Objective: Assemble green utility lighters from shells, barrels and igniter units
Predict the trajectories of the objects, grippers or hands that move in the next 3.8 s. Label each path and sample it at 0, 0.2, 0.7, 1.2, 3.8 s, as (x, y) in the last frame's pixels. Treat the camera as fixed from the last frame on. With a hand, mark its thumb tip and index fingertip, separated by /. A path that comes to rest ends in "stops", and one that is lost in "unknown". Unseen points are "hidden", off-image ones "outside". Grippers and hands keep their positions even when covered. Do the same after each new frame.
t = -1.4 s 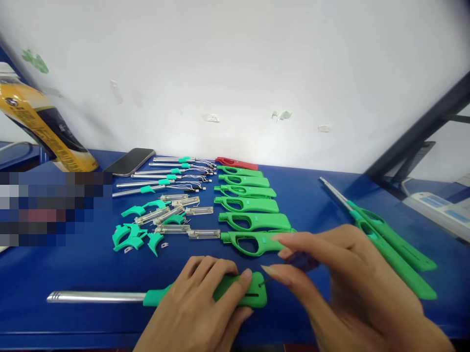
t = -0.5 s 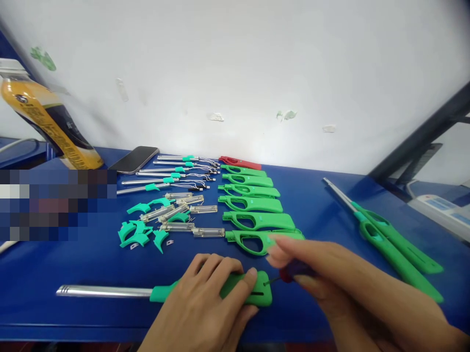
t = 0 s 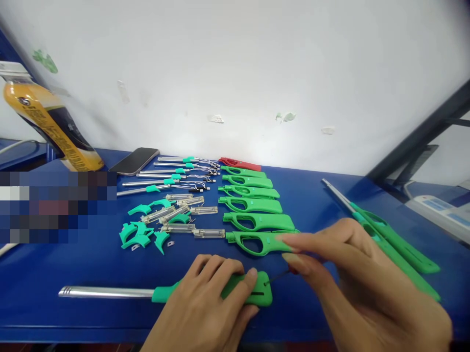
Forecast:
green utility lighter: (179, 292) (179, 292) (180, 292) (179, 292) (349, 237)
small screwdriver with red and clear handle: (294, 268) (295, 274) (293, 274) (291, 274) outside
green lighter shell half (base): (265, 243) (265, 243) (265, 243) (265, 243) (322, 252)
green lighter shell half (cover): (265, 241) (265, 241) (265, 241) (265, 241) (321, 247)
left hand: (250, 295)/(259, 273) (248, 295)/(259, 273) (247, 297)/(259, 275) (249, 297)/(259, 275) (299, 267)/(308, 264)
right hand: (288, 255)/(279, 249) (302, 262)/(276, 248) unknown

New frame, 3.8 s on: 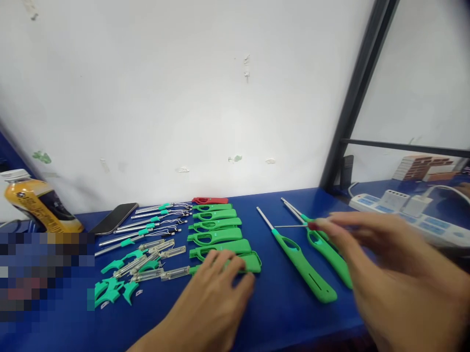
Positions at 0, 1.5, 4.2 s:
small screwdriver with red and clear handle: (312, 226) (263, 243) (263, 243)
green lighter shell half (cover): (229, 262) (212, 309) (241, 289)
metal barrel with teal collar and wires: (127, 242) (127, 242) (120, 331)
left hand: (242, 285)/(252, 281) (190, 301)/(198, 298) (95, 347)/(120, 322)
right hand: (320, 223)/(328, 219) (251, 272)/(245, 266) unknown

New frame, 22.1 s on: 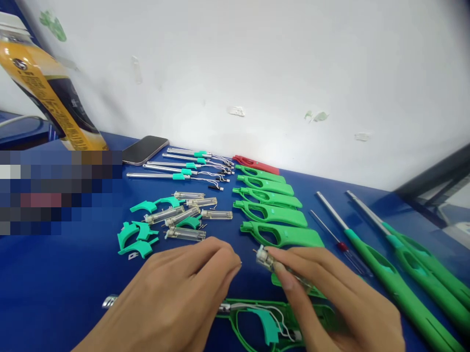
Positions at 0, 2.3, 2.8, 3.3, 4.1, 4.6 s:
metal barrel with teal collar and wires: (184, 305) (184, 305) (184, 305) (184, 305) (171, 304) (169, 304)
clear plastic fuel tank: (276, 266) hidden hidden (326, 272) (305, 319) (305, 324)
small metal valve lever: hidden hidden hidden (318, 263) (287, 327) (287, 331)

